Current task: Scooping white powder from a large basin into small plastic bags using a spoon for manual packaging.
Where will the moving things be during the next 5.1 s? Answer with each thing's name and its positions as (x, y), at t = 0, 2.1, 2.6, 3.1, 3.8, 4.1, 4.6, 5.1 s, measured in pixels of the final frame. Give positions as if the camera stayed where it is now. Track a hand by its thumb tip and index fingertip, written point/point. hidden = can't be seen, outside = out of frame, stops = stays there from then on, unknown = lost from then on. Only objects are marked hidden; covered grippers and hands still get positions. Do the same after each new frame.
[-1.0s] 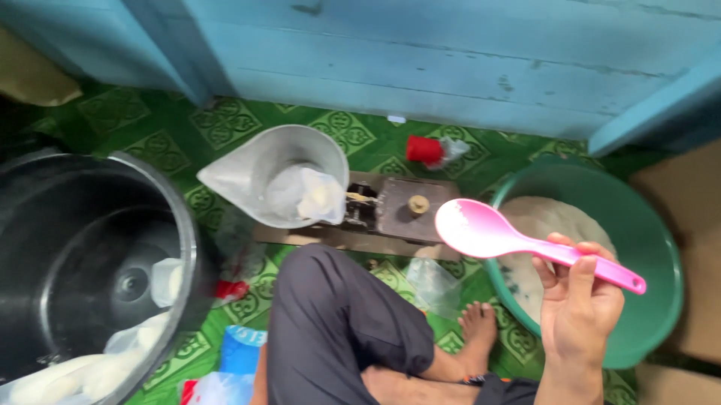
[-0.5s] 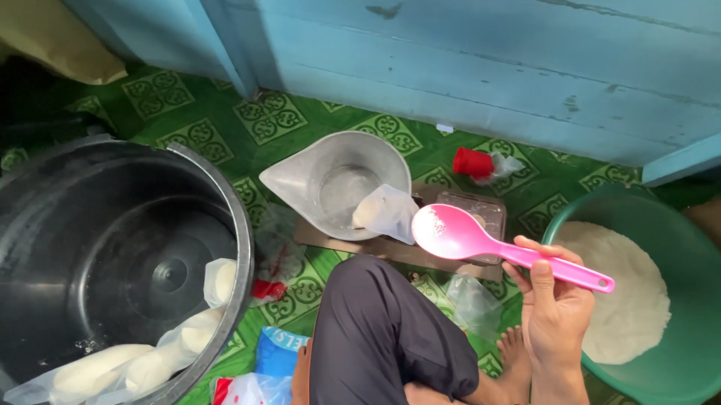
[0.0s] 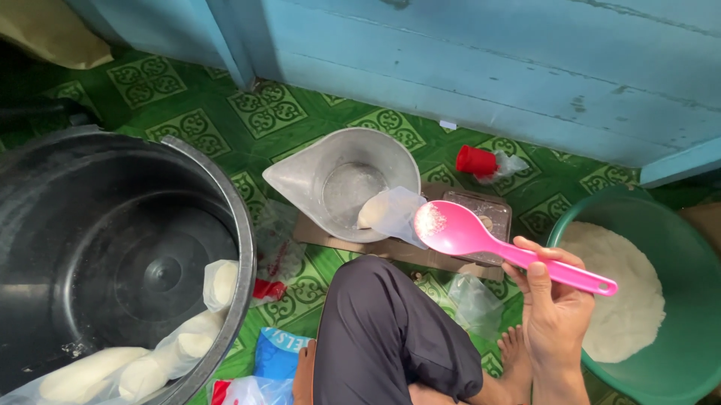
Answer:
pink plastic spoon: (496, 245) (661, 288) (619, 288) (612, 284) (614, 278) (624, 278) (669, 281) (652, 279)
right hand: (534, 266)/(544, 252) (698, 309)/(699, 302) (629, 291)/(630, 286) (619, 288)/(620, 283) (646, 298)/(636, 288) (658, 300)/(648, 290) (710, 308)/(700, 295) (714, 314)/(705, 293)

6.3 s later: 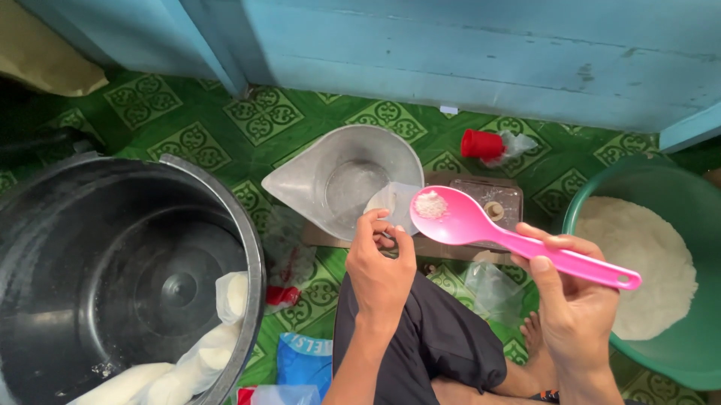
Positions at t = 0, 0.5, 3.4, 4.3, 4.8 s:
pink plastic spoon: (501, 235) (469, 231) (636, 241) (652, 241) (650, 257)
small clear plastic bag of white powder: (392, 206) (386, 205) (379, 194) stops
right hand: (535, 264)/(550, 243) (477, 255)/(488, 237) (667, 249)/(663, 248) (693, 259)/(694, 254) (704, 283)/(704, 267)

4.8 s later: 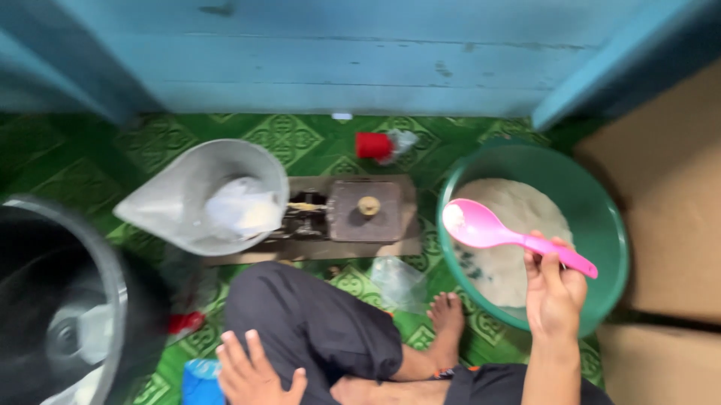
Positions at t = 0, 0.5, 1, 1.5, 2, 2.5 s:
pink plastic spoon: (509, 236) (370, 236) (328, 217) (299, 232) (258, 249) (260, 250)
small clear plastic bag of white powder: (243, 209) (243, 209) (243, 209) (248, 225) stops
left hand: (302, 368)/(249, 335) (268, 331)/(220, 305) (216, 263)/(185, 210) (206, 260)/(190, 206) (214, 262)/(191, 208) (216, 258)/(194, 207)
right hand: (550, 255)/(551, 240) (407, 257)/(418, 233) (359, 237)/(370, 214) (318, 255)/(322, 237) (278, 272)/(261, 261) (279, 270)/(262, 258)

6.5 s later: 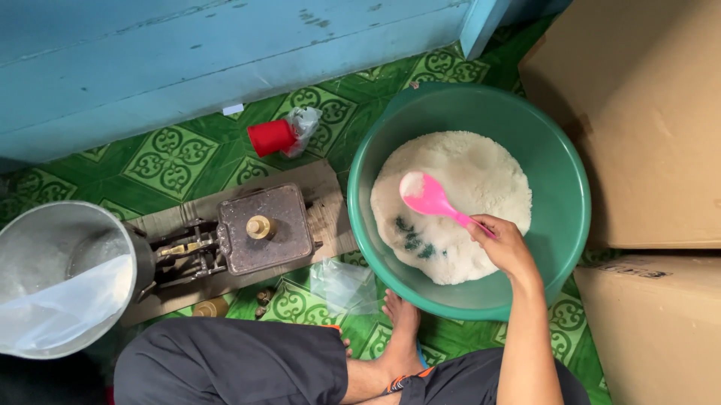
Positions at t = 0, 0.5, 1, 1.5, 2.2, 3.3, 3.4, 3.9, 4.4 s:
pink plastic spoon: (446, 208) (447, 201) (442, 223) (425, 257) (217, 373) outside outside outside outside
small clear plastic bag of white powder: (73, 301) (73, 301) (73, 301) (73, 301) (73, 301) (73, 301) (88, 330) (93, 324) (109, 327)
right hand: (471, 227)/(464, 224) (470, 225)/(465, 221) (473, 245)/(473, 235) (458, 283)/(463, 262) (250, 404)/(247, 363) outside outside/(90, 404) outside/(50, 396) outside

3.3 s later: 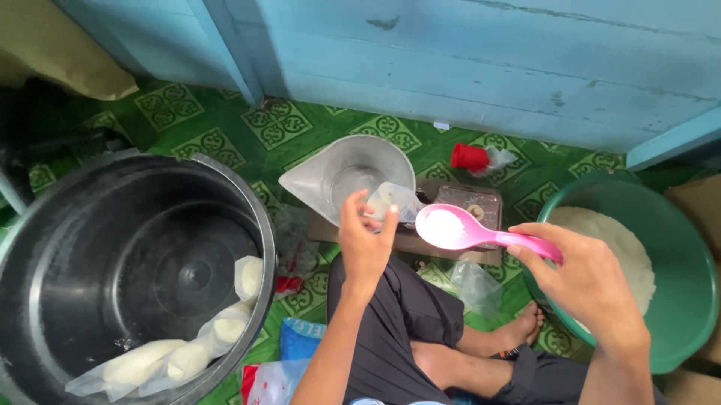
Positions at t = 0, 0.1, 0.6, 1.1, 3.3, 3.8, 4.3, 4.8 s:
pink plastic spoon: (484, 235) (478, 232) (458, 218) (444, 202) (567, 295) (588, 281) (606, 282) (634, 277)
left hand: (394, 214)/(369, 194) (397, 208)/(375, 184) (389, 212)/(385, 182) (393, 219)/(387, 186) unknown
right hand: (518, 254)/(521, 232) (510, 248)/(513, 228) (486, 230)/(485, 213) (464, 211)/(469, 198) (582, 307)/(578, 307) (598, 301)/(597, 296) (617, 312)/(612, 304) (646, 303)/(652, 296)

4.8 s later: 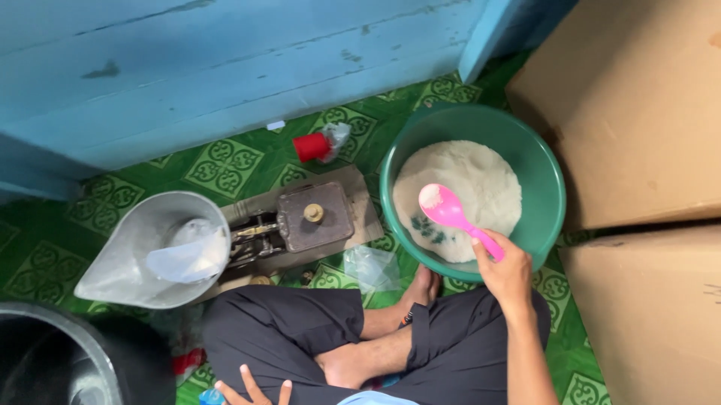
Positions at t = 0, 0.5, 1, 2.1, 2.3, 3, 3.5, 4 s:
pink plastic spoon: (462, 223) (382, 240) (267, 293) (207, 293) (207, 285) (186, 290) (182, 295) (191, 289)
small clear plastic bag of white powder: (189, 254) (189, 254) (189, 254) (185, 273) (183, 277) (175, 283) stops
left hand: (286, 382)/(245, 369) (308, 384)/(264, 368) (197, 341)/(192, 333) (180, 303)/(140, 286) (180, 305)/(142, 285) (181, 305)/(143, 283) (179, 307)/(127, 275) (176, 327)/(121, 306)
right hand: (477, 245)/(483, 233) (413, 262)/(413, 238) (294, 309)/(290, 282) (228, 302)/(236, 277) (224, 293)/(235, 273) (213, 295)/(203, 288) (217, 292)/(197, 288) (227, 301)/(211, 286)

